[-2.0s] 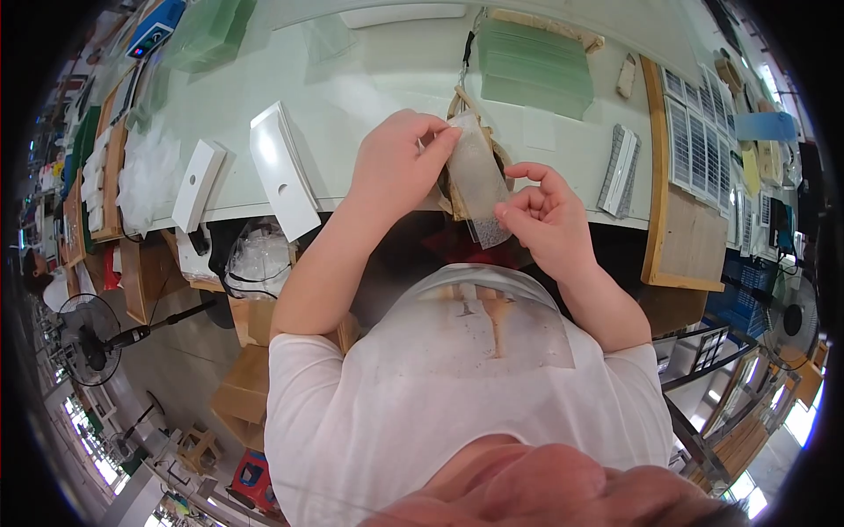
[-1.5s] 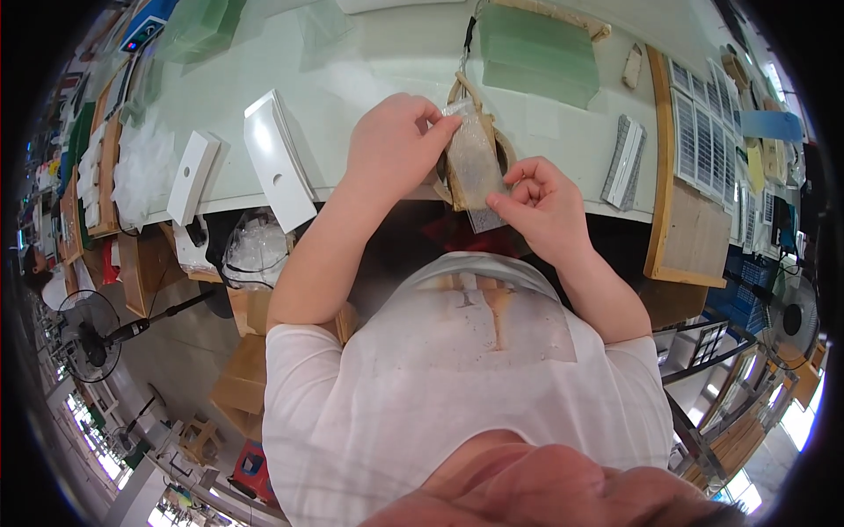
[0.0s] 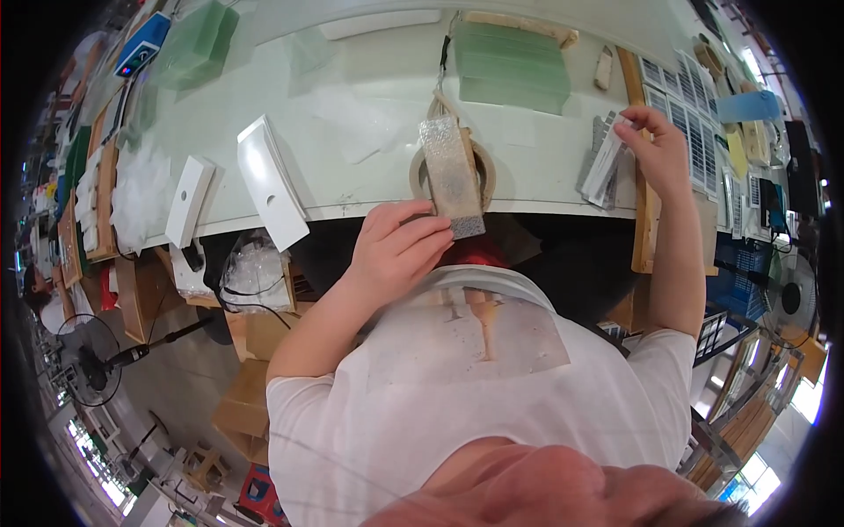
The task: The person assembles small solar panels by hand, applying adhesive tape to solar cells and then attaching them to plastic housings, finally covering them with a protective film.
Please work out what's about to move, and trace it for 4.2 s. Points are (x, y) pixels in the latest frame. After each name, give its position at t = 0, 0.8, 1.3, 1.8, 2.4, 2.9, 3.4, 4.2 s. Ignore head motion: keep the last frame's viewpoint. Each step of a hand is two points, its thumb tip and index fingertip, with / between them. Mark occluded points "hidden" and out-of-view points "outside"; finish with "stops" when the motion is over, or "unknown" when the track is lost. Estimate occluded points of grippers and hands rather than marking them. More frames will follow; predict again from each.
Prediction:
solar cell strip: (605, 161) (449, 178) stops
left hand: (439, 243)/(447, 234) (440, 246)/(438, 237) (440, 245)/(445, 235) (441, 246)/(445, 238) (440, 246)/(444, 238) (436, 245)/(444, 237) (436, 245)/(444, 237) (269, 233)/(263, 213)
right hand: (617, 131)/(621, 117) (440, 131)/(437, 120) (450, 124)/(446, 110) (475, 123)/(462, 116) (474, 127)/(460, 118) (470, 126)/(458, 120) (471, 127)/(458, 120) (522, 130)/(507, 118)

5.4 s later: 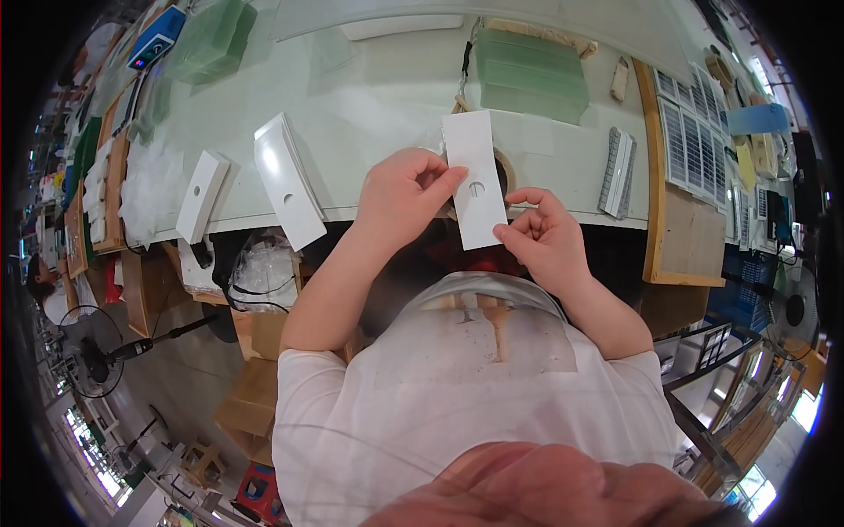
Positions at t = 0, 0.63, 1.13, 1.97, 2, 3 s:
white backing sheet with hole: (475, 179) (471, 181) (489, 192) (465, 194) stops
clear glass plate: hidden hidden (489, 193) (464, 194) stops
left hand: (459, 176)/(441, 180) (455, 171)/(445, 163) (429, 189)/(434, 166) (404, 199)/(408, 191) stops
right hand: (501, 231)/(509, 206) (494, 245)/(503, 220) (544, 218)/(547, 207) (533, 195)/(530, 174) stops

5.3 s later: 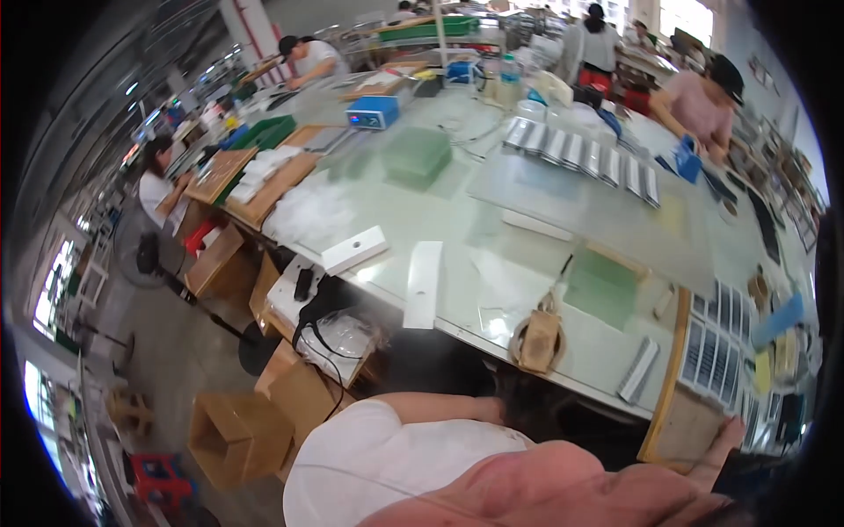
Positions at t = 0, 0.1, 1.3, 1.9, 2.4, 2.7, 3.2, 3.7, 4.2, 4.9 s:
left hand: (494, 424)/(492, 419) (498, 423)/(497, 418) (509, 426)/(509, 422) (512, 426)/(511, 423) (513, 428)/(514, 423) (513, 428)/(514, 424) (515, 427)/(514, 423) (513, 427)/(513, 424) (511, 434)/(507, 427) (509, 425)/(509, 421)
right hand: (609, 414)/(604, 423) (678, 404)/(669, 412) (745, 401)/(742, 405) (744, 402)/(741, 405) (744, 396)/(740, 398) (741, 396)/(739, 398) (743, 396)/(741, 399) (742, 396)/(739, 399) (732, 402)/(727, 404) (714, 400)/(714, 403)

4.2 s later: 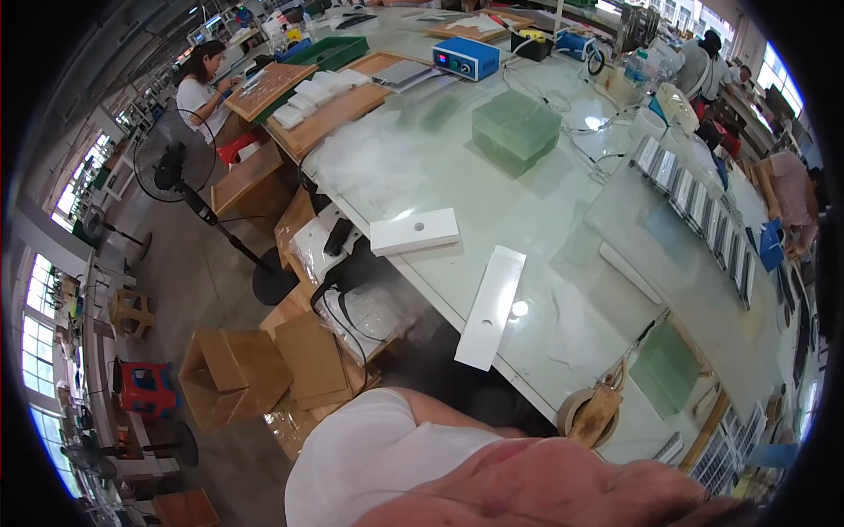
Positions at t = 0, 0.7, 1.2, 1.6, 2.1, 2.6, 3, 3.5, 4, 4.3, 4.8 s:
clear glass plate: hidden hidden hidden hidden hidden (676, 354) (582, 439) (584, 416) (592, 420) stops
translucent film sheet: hidden hidden hidden hidden hidden hidden (565, 334) (536, 331) (566, 430) (570, 429) (591, 415)
left hand: (512, 457)/(511, 448) (516, 453)/(517, 448) (514, 466)/(515, 458) (518, 456)/(516, 452) (511, 458)/(513, 450) (536, 393)/(538, 381) (545, 333)/(541, 330) (553, 317)/(547, 315) (551, 443)/(558, 437) (582, 384)/(591, 393) (606, 392)/(592, 380)
right hand: (697, 516)/(692, 514) (686, 504)/(684, 505) (694, 522)/outside (716, 481)/(723, 477) (670, 402)/(674, 402) (687, 382)/(690, 381) (602, 447)/(608, 432) (577, 456)/(591, 443) (574, 448)/(572, 429) (578, 448)/(590, 432) (582, 444)/(591, 442)

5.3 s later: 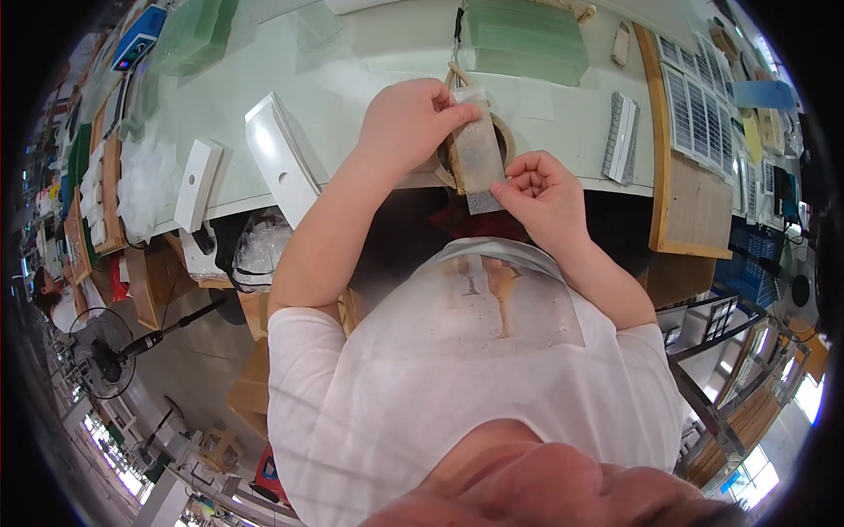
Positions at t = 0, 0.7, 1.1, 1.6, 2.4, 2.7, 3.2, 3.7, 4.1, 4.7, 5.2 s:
solar cell strip: (621, 138) (621, 138) (621, 138) (600, 131) (605, 125) (547, 147) (475, 150) stops
stack of solar cell strips: (621, 138) (621, 138) (625, 138) (609, 131) (601, 123) stops
left hand: (477, 116)/(443, 122) (462, 125)/(434, 103) (480, 220)/(480, 194) (473, 218)/(481, 202) (466, 222)/(469, 208) stops
right hand: (497, 187)/(508, 178) (539, 179)/(550, 159) (620, 153)/(636, 140) (610, 132)/(627, 96) (629, 103)/(633, 89) (578, 109)/(571, 87) (473, 99)/(468, 89) (471, 98)/(467, 90) (470, 100)/(465, 90) (502, 94)/(489, 86) (502, 96)/(488, 90)

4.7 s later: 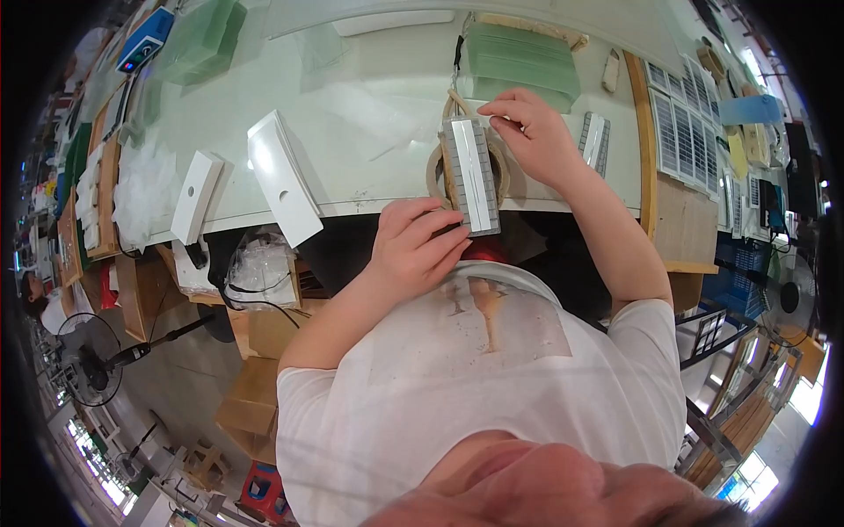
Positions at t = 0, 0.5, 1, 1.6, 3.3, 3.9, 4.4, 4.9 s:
solar cell strip: (471, 177) (472, 176) (471, 176) (472, 175) hidden hidden hidden (497, 182)
white backing sheet with hole: (282, 179) (282, 179) (282, 179) (282, 179) (475, 161) (472, 175) (469, 173) (493, 179)
left hand: (456, 244)/(464, 232) (457, 242)/(465, 232) (455, 243)/(466, 233) (454, 243)/(463, 232) (449, 168)/(446, 161) (454, 181)/(439, 180) (450, 175)/(438, 173) (441, 186)/(445, 162)
right hand: (498, 121)/(486, 113) (498, 123)/(484, 117) (497, 125)/(485, 117) (497, 124)/(484, 117) (496, 204)/(487, 203) (497, 219)/(504, 184) (496, 224)/(501, 198) (539, 210)/(537, 196)

